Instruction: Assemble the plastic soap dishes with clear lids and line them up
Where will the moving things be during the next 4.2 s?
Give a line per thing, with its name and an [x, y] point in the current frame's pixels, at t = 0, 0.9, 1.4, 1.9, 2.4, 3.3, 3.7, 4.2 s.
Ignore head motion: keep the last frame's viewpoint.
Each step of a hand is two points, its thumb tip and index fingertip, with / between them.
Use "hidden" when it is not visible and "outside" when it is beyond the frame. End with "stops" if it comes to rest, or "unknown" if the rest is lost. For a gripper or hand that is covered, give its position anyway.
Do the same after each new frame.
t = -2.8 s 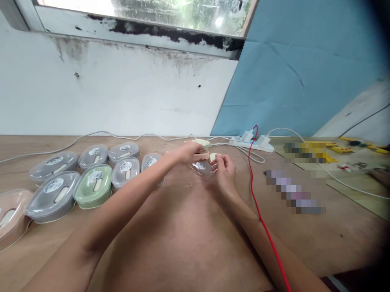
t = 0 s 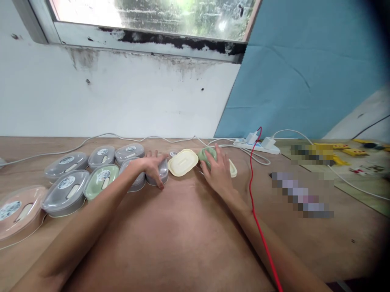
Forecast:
green slotted soap dish tray: [208, 156] [225, 173] stops
gray slotted soap dish tray: [158, 172] [150, 148] [161, 182] stops
clear lid with label: [158, 167] [143, 144] [155, 151] [157, 161] [157, 161] hidden hidden hidden
cream soap dish base: hidden [177, 156] [189, 158] [187, 162] [180, 173] stops
gray slotted soap dish tray: [133, 175] [133, 175] [133, 175] [133, 175] [129, 173] [135, 174] [124, 178] [124, 178]
clear lid with label: [132, 167] [132, 167] [132, 167] [132, 167] [130, 168] [150, 157] [154, 161] [152, 160]
cream soap dish base: hidden hidden hidden hidden hidden [183, 160] [184, 169] [184, 169]
left hand: [162, 187]/[169, 154] [155, 165]/[156, 131] [173, 163]/[157, 139] [154, 177]/[153, 152] [139, 185]/[148, 160] [160, 177]/[165, 147] [158, 172]/[154, 136] [138, 156]/[130, 151]
right hand: [203, 161]/[201, 154] [176, 146]/[167, 146] [189, 153]/[186, 147] [194, 153]/[188, 149] [161, 147]/[161, 155] [186, 149]/[187, 151] [165, 149]/[166, 153] [152, 173]/[147, 171]

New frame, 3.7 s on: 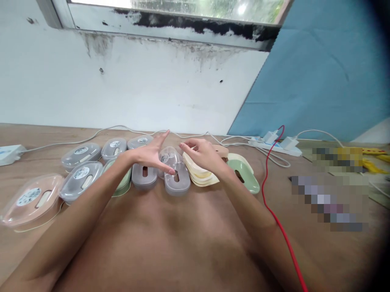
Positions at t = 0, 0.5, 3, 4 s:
gray slotted soap dish tray: [140, 144] [144, 143] [152, 160] [152, 160]
clear lid with label: [141, 140] [144, 141] [139, 149] [139, 149]
gray slotted soap dish tray: [114, 148] [114, 148] hidden [169, 147]
clear lid with label: [115, 144] [115, 144] hidden [165, 139]
left hand: [173, 168]/[167, 130] [149, 150]/[140, 144] unknown
right hand: [179, 144]/[179, 148] [165, 169]/[160, 166] [189, 145]/[190, 147] [191, 151]/[189, 138]

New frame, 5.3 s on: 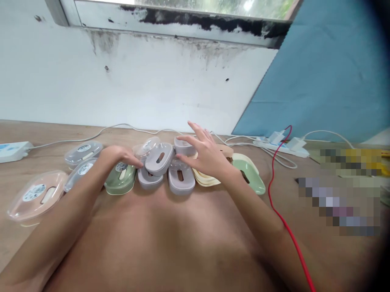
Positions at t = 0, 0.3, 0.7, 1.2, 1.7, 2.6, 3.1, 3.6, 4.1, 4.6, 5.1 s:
gray slotted soap dish tray: [185, 146] [173, 144] stops
green slotted soap dish tray: [121, 178] [117, 176] [172, 157] [162, 153] [178, 150] [182, 146] [162, 135] stops
clear lid with label: [120, 168] [116, 166] [160, 155] [159, 142] [160, 146] [129, 190] stops
cream soap dish base: hidden hidden [182, 140] [190, 147] [190, 135] stops
gray slotted soap dish tray: [78, 175] [78, 175] [78, 175] [78, 175] [78, 175] [78, 175] [96, 175] [184, 159] [166, 163] [182, 172] [187, 154]
clear lid with label: [85, 168] [85, 168] [85, 168] [85, 168] [85, 168] [85, 168] [91, 167] [168, 158] [166, 150] [155, 138] [159, 156]
cream soap dish base: hidden hidden hidden hidden hidden hidden hidden [193, 165] [191, 162] [221, 145] [221, 145]
left hand: [145, 168]/[133, 162] [139, 166]/[136, 158] [184, 150]/[186, 135] [174, 136]/[166, 131] [176, 122]/[176, 127] [120, 154]/[107, 147] [119, 162]/[110, 154] [189, 144]/[182, 139] [184, 154]/[177, 144] [170, 144]/[157, 127] [169, 171]/[174, 151]
right hand: [179, 155]/[177, 141] [174, 152]/[172, 149] [175, 157]/[166, 132] [194, 153]/[198, 134] [172, 161]/[178, 124] [187, 140]/[186, 135] [192, 130]/[189, 135] [183, 152]/[174, 134] [188, 173]/[186, 147] [181, 162]/[179, 143] [194, 146]/[194, 143]

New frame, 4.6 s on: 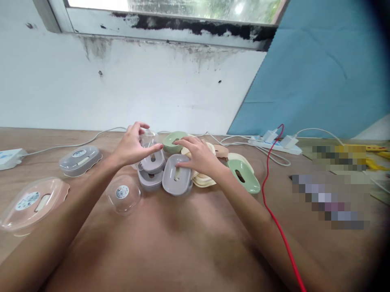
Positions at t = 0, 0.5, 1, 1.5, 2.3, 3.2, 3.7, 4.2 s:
gray slotted soap dish tray: [177, 174] [182, 156] [179, 157] [176, 167] stops
clear lid with label: [148, 142] [153, 159] [149, 159] stops
gray slotted soap dish tray: [80, 161] [80, 161] [87, 161] [122, 140] [170, 159] [142, 216] [137, 228] [125, 203]
clear lid with label: [79, 154] [79, 154] [102, 142] [121, 132] [161, 151] [151, 153] [148, 157] [148, 157]
cream soap dish base: hidden hidden hidden [132, 149] [178, 170] [199, 204] stops
pink slotted soap dish tray: [34, 204] [34, 204] [34, 204] [34, 204] [34, 204] [34, 204] [71, 184] [94, 171]
clear lid with label: [27, 200] [27, 200] [27, 200] [27, 200] [27, 200] [27, 200] [61, 180] [90, 163]
left hand: [165, 146]/[152, 130] [165, 173]/[169, 153] [108, 154]/[92, 141] [131, 147]/[118, 124] [174, 172]/[172, 144] [162, 153]/[153, 134] unknown
right hand: [177, 163]/[174, 145] [189, 147]/[189, 145] [172, 172]/[177, 147] [169, 150]/[168, 138] [176, 159]/[169, 147] [178, 196]/[172, 176] [149, 248]/[136, 227] [139, 204]/[138, 183]

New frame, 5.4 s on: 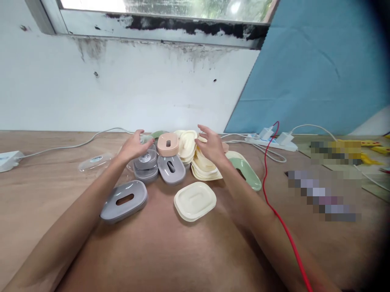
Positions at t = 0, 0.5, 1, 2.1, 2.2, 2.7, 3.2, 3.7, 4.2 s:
green slotted soap dish tray: [246, 174] [246, 174] hidden [197, 163] stops
cream soap dish base: [207, 172] [207, 172] hidden [163, 159] stops
gray slotted soap dish tray: [124, 201] [124, 201] [124, 201] [77, 190] [96, 201] [107, 186] stops
cream soap dish base: [195, 201] [195, 201] [186, 192] [160, 178] [161, 178] [162, 179] [163, 178] [163, 186] [162, 186]
cream soap dish base: [187, 144] [148, 137] stops
left hand: [153, 139]/[143, 131] [195, 187]/[196, 166] [185, 210]/[199, 201] [132, 177]/[120, 184] [128, 178]/[114, 187] [150, 189]/[150, 188] [161, 204]/[163, 175] [154, 197]/[161, 188] [156, 199]/[158, 174]
right hand: [195, 140]/[196, 125] [216, 138]/[224, 136] unknown

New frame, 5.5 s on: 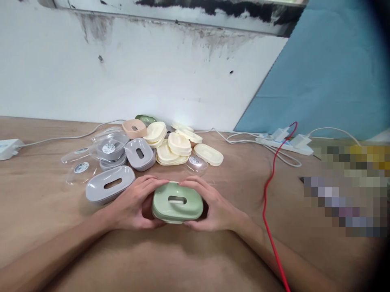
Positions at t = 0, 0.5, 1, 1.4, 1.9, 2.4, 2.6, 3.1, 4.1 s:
green slotted soap dish tray: [177, 202] [178, 203] [173, 201] [171, 198] [172, 196] [172, 196] [172, 196] [172, 196] [175, 199]
clear lid with label: [197, 164] [197, 164] [197, 164] [197, 164] [197, 163] [200, 166] [200, 166] [222, 159] [176, 194]
cream soap dish base: [175, 220] [177, 222] [173, 218] [171, 214] [172, 211] [172, 211] [172, 211] [172, 211] [175, 214]
left hand: [163, 222]/[173, 185] [164, 225]/[171, 185] [156, 218]/[171, 185] [160, 217]/[172, 181] [161, 216]/[171, 183] [162, 213]/[170, 186] [161, 213]/[170, 184] [161, 214]/[168, 178] [163, 219]/[167, 176]
right hand: [186, 223]/[178, 185] [184, 228]/[177, 187] [179, 225]/[173, 193] [177, 221]/[166, 192] [197, 178]/[193, 165] [195, 174]/[202, 166] [195, 174]/[203, 160] [226, 158]/[227, 152] [187, 217]/[183, 185]

